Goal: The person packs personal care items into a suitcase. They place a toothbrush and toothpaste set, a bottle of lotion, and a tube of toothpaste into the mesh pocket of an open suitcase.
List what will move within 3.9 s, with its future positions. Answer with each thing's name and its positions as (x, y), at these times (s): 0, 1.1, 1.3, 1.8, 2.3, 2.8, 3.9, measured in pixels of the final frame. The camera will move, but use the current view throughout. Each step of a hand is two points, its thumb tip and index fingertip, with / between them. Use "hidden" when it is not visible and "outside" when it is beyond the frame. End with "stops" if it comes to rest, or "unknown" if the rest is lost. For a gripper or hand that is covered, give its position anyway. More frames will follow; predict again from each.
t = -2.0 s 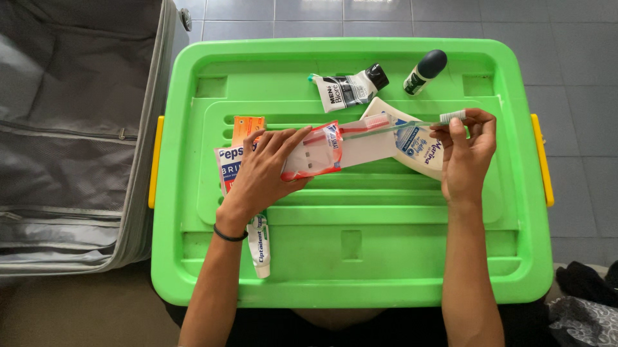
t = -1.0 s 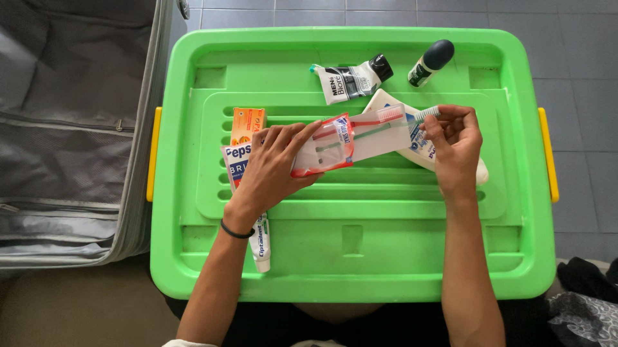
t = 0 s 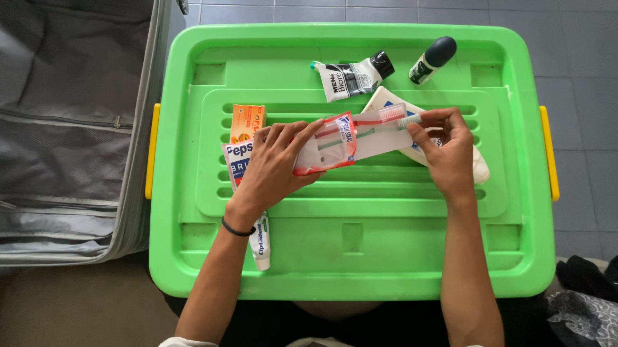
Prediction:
Pepsodent toothbrush package: (298, 151) (295, 151) (297, 152) (300, 158) (304, 167) (292, 158) (244, 131)
dark green toothbrush: (357, 136) (338, 140) (340, 143) (339, 151) (337, 162) (330, 151) (281, 111)
black and white Men's Biore tube: (354, 77) (354, 77) (354, 77) (354, 77) (354, 77) (354, 77) (368, 54)
left hand: (321, 174)/(320, 118) (319, 173)/(318, 117) (318, 177)/(320, 121) (320, 182)/(324, 127) (319, 192)/(329, 139) (310, 181)/(314, 125) (274, 151)/(250, 94)
right hand: (409, 126)/(422, 117) (393, 134)/(410, 120) (393, 138)/(412, 108) (392, 151)/(402, 117) (387, 168)/(398, 134) (422, 108)/(421, 104) (328, 84)/(330, 65)

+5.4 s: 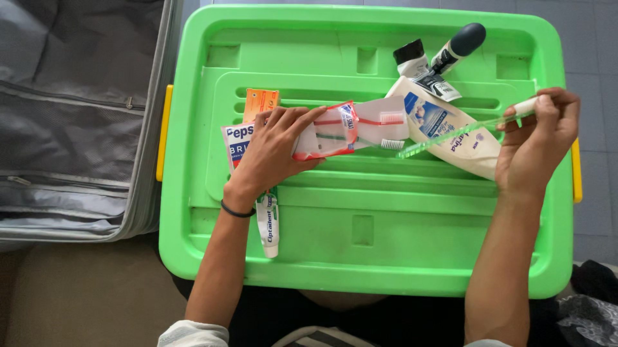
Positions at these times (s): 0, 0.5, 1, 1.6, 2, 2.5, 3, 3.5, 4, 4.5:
dark green toothbrush: (335, 137) (336, 131) (342, 130) (343, 126) (345, 131) (347, 134) stops
light green toothbrush: (468, 128) (459, 122) (458, 114) (425, 122) (406, 130) (389, 134) (385, 134) (382, 135) (377, 140) (378, 141)
right hand: (541, 102)/(542, 100) (533, 103)/(536, 101) (533, 102)/(534, 99) (487, 99)/(491, 92) (459, 111)/(469, 105) (440, 117)/(452, 109) (434, 132)/(450, 111) (431, 134)/(444, 113) (430, 136)/(440, 117) (429, 142)/(439, 125)

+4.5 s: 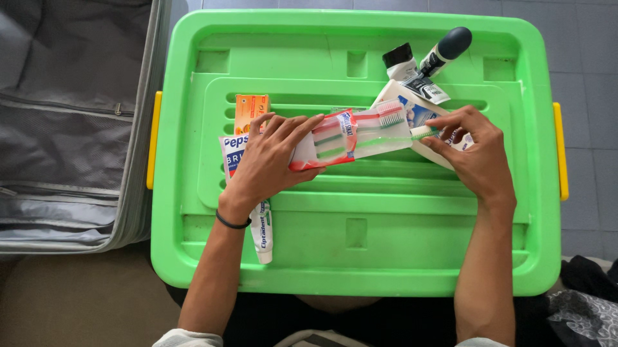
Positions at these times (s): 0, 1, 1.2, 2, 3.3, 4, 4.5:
Pepsodent toothbrush package: (295, 147) (298, 147) (298, 147) (303, 151) (307, 157) stops
dark green toothbrush: (336, 137) (338, 137) (338, 138) (345, 144) (343, 153) (335, 154) (334, 156)
light green toothbrush: (371, 142) (365, 146) (365, 147) (350, 155) (345, 164) (336, 165) (335, 167)
left hand: (320, 170)/(320, 112) (320, 170)/(322, 113) (322, 170)/(323, 115) (328, 174)/(330, 120) (334, 182)/(339, 127) stops
right hand: (420, 141)/(430, 124) (415, 148)/(422, 127) (414, 148)/(420, 128) (403, 156)/(407, 135) (391, 171)/(394, 121) (399, 146)/(395, 126) (400, 144)/(396, 135)

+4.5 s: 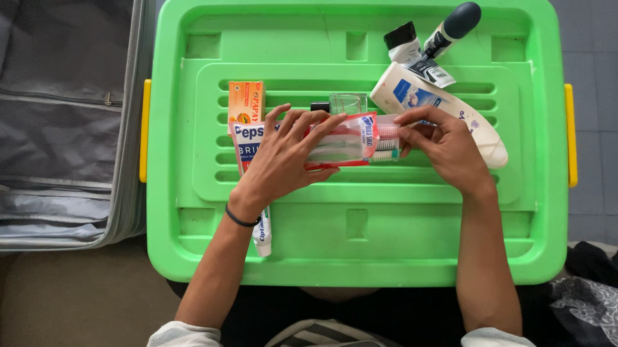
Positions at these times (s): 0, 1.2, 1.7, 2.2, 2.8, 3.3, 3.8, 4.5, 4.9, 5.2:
Pepsodent toothbrush package: (310, 146) (314, 147) (320, 149) (369, 108) (368, 106) (365, 99) (370, 103) (360, 105) (359, 114) (370, 118)
dark green toothbrush: (333, 145) (324, 152) (328, 153) (382, 110) (382, 108) (378, 99) (382, 104) (371, 111) (369, 121) (379, 125)
light green toothbrush: (334, 156) (324, 161) (328, 163) (382, 126) (381, 122) (377, 116) (382, 119) (370, 126) (367, 136) (377, 139)
left hand: (335, 171)/(342, 114) (341, 174)/(350, 121) (346, 183)/(351, 122) (298, 110)/(287, 76) (295, 106)/(302, 89) (290, 104)/(303, 97) (293, 108)/(305, 99) (285, 103)/(298, 92) (279, 104)/(294, 92) (288, 107)/(295, 92)
right hand: (401, 131)/(398, 122) (380, 133)/(381, 119) (372, 145)/(364, 129) (444, 106)/(434, 94) (449, 94)/(431, 87) (462, 94)/(430, 87) (447, 97)/(432, 89) (431, 106)/(425, 89) (439, 105)/(416, 89) (437, 110)/(424, 98)

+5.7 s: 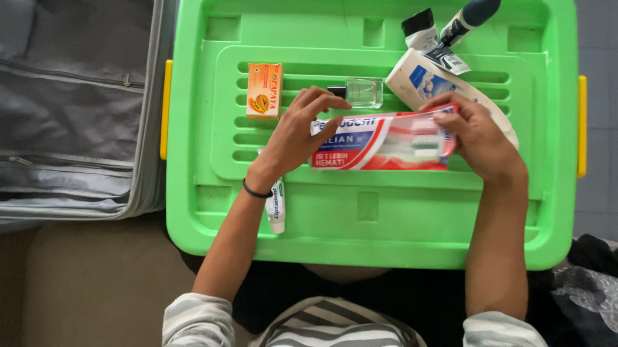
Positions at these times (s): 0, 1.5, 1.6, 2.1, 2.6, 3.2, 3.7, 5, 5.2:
Pepsodent toothbrush package: (382, 141) (427, 144) (427, 144) (427, 144) hidden hidden hidden hidden hidden
gray suitcase divider with zippered mesh pocket: (67, 78) (67, 78) (67, 78) (67, 78) (67, 78) (74, 82) (55, 80) (54, 70) (64, 74)
left hand: (340, 119)/(345, 102) (68, 94)/(71, 82) (77, 91)/(78, 76) (123, 90)/(116, 76) (123, 82)/(121, 73) (115, 77)/(107, 73) (78, 69)/(65, 67) (113, 77)/(113, 60) (100, 77)/(99, 72)
right hand: (440, 116)/(429, 110) (93, 102)/(96, 96) (86, 92)/(86, 89) (137, 83)/(132, 72) (145, 86)/(139, 72) (141, 83)/(137, 69) (124, 78)/(121, 70) (77, 6)/(86, 2) (136, 75)/(138, 61)

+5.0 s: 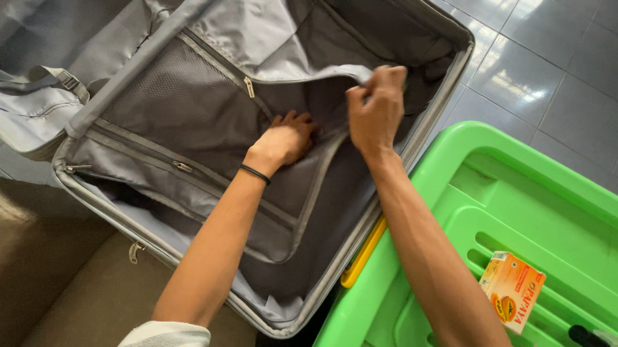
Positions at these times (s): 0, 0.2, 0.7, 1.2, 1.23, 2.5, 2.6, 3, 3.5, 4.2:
left hand: (309, 142)/(319, 127) (297, 134)/(296, 128) (296, 134)/(298, 118) (316, 126)/(311, 113) (317, 126)/(313, 113) (251, 99)/(250, 78) (245, 98)/(243, 76) (243, 93)/(237, 77) (248, 99)/(245, 81) (251, 91)/(227, 79)
right hand: (358, 90)/(368, 92) (328, 151)/(337, 139) (331, 152)/(339, 120) (329, 153)/(339, 118) (329, 153)/(340, 117) (325, 144)/(341, 124) (324, 148)/(341, 125) (324, 161)/(340, 126) (325, 159)/(337, 131) (328, 156)/(337, 135)

